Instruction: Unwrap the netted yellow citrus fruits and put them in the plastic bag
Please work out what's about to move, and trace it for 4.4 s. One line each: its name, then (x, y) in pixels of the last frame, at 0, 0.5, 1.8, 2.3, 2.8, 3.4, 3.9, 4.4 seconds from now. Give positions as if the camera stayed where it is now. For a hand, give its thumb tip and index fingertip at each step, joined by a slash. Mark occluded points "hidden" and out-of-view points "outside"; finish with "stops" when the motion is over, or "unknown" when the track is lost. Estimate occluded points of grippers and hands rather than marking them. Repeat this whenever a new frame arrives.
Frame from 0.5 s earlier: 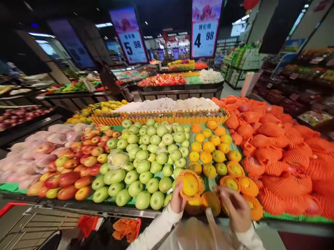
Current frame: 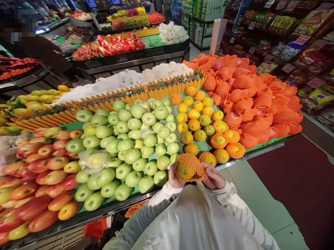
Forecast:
yellow citrus fruit: (185, 170) (204, 168) (195, 165) stops
orange foam net: (192, 165) (203, 165) (197, 163) stops
orange foam net: hidden hidden hidden hidden hidden (176, 178) (229, 139) (232, 131)
yellow citrus fruit: hidden hidden hidden hidden hidden (186, 149) (195, 146) (194, 147)
left hand: (175, 161)/(184, 156) (200, 165)/(197, 158) (147, 213)/(146, 214) (143, 200)/(142, 206) (108, 227)/(108, 225) (171, 177)/(169, 171) (199, 151)/(192, 145) (196, 152)/(186, 146)
right hand: (205, 169)/(200, 168) (205, 183)/(208, 154) (202, 150)/(201, 140) (199, 151)/(207, 145) (186, 163)/(185, 161) (185, 176)/(186, 175) (235, 140)/(232, 136) (242, 138)/(239, 134)

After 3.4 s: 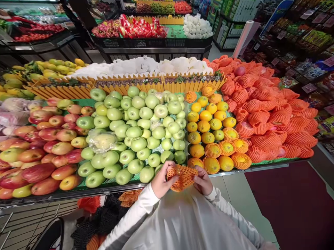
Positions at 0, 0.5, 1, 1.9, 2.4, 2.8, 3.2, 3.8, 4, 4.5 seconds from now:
orange foam net: (182, 177) (242, 149) (246, 142) (245, 158) (255, 156) (268, 154) (272, 154) (254, 150) (246, 151) (219, 159)
yellow citrus fruit: (197, 151) (203, 149) (202, 149) (236, 154) (253, 146) (267, 143) (271, 144) (247, 144) (235, 147) (224, 153)
yellow-orange citrus fruit: (195, 138) (195, 138) (195, 138) (195, 138) (195, 138) (195, 138) (197, 144) (223, 136) (222, 139) (222, 139)
left hand: (176, 176)/(175, 169) (207, 155)/(200, 147) (202, 155)/(194, 146) unknown
right hand: (192, 178)/(193, 177) (249, 152)/(246, 148) (256, 151)/(252, 147) (246, 153)/(236, 151) (263, 145)/(246, 139) (278, 143)/(258, 137) (281, 145)/(265, 140) (250, 154)/(246, 144) (239, 160)/(244, 147) (219, 166)/(216, 166)

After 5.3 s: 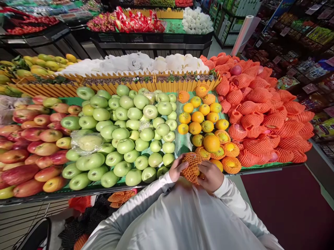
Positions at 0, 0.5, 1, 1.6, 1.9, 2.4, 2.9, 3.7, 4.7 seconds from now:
orange foam net: (192, 167) (188, 161) (184, 162) (190, 158) (195, 158) (191, 145) (186, 154) (188, 148) (186, 148)
yellow citrus fruit: (190, 167) (188, 158) (184, 162) (190, 158) (195, 158) (191, 145) (187, 154) (188, 149) (186, 149)
yellow-orange citrus fruit: (211, 143) (211, 143) (211, 143) (211, 143) (211, 143) (211, 143) (211, 143) (191, 160) (196, 132)
left hand: (188, 161)/(192, 155) (177, 157)/(182, 157) (175, 155)/(184, 153) (180, 158)/(182, 152) (189, 166)/(186, 156) (177, 157)/(176, 155) (175, 158)/(174, 155) (186, 165)/(186, 155) (189, 158)/(184, 142)
right hand: (197, 174)/(199, 175) (200, 153)/(194, 154) (194, 168)/(190, 165) (189, 170)/(199, 148) (193, 168)/(200, 147) (190, 155)/(194, 140) (194, 158)/(186, 146) (191, 168)/(192, 152) (193, 137)/(199, 126)

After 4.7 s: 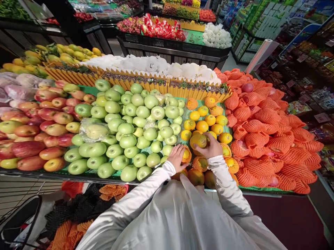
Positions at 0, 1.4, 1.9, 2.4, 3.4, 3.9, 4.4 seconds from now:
yellow-orange citrus fruit: (198, 142) (187, 152) (188, 179) (185, 184) hidden hidden hidden
orange foam net: hidden hidden hidden hidden (179, 168) (187, 163) (182, 168)
right hand: (195, 146)/(202, 136) (182, 154)/(190, 141) (187, 174)/(198, 164) (155, 183)/(151, 172) (187, 167)/(187, 164) (197, 166)/(200, 165) (193, 158)/(190, 155)

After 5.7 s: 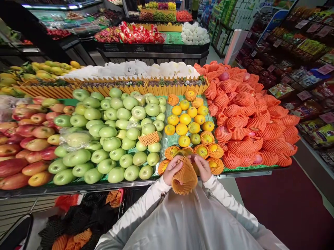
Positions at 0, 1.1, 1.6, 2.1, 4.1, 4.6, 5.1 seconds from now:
orange foam net: (184, 176) (176, 159) (177, 157) (172, 152) (170, 137) (167, 139) (167, 140)
yellow citrus fruit: (186, 153) (176, 159) (178, 157) (173, 153) (170, 137) (167, 139) (167, 140)
right hand: (194, 159)/(187, 160) (183, 153)/(179, 151) (179, 157)/(184, 149) (177, 158)/(181, 145) (170, 143)/(173, 131) (168, 145)/(169, 133) (167, 149)/(171, 131)

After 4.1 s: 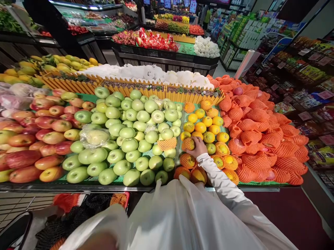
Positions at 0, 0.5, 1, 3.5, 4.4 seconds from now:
orange foam net: (167, 144) (167, 144) hidden (177, 168) (202, 190)
right hand: (187, 151)/(190, 138) (183, 152)/(185, 140) (182, 156)/(187, 138) (190, 181)/(190, 161) (202, 191)/(201, 185)

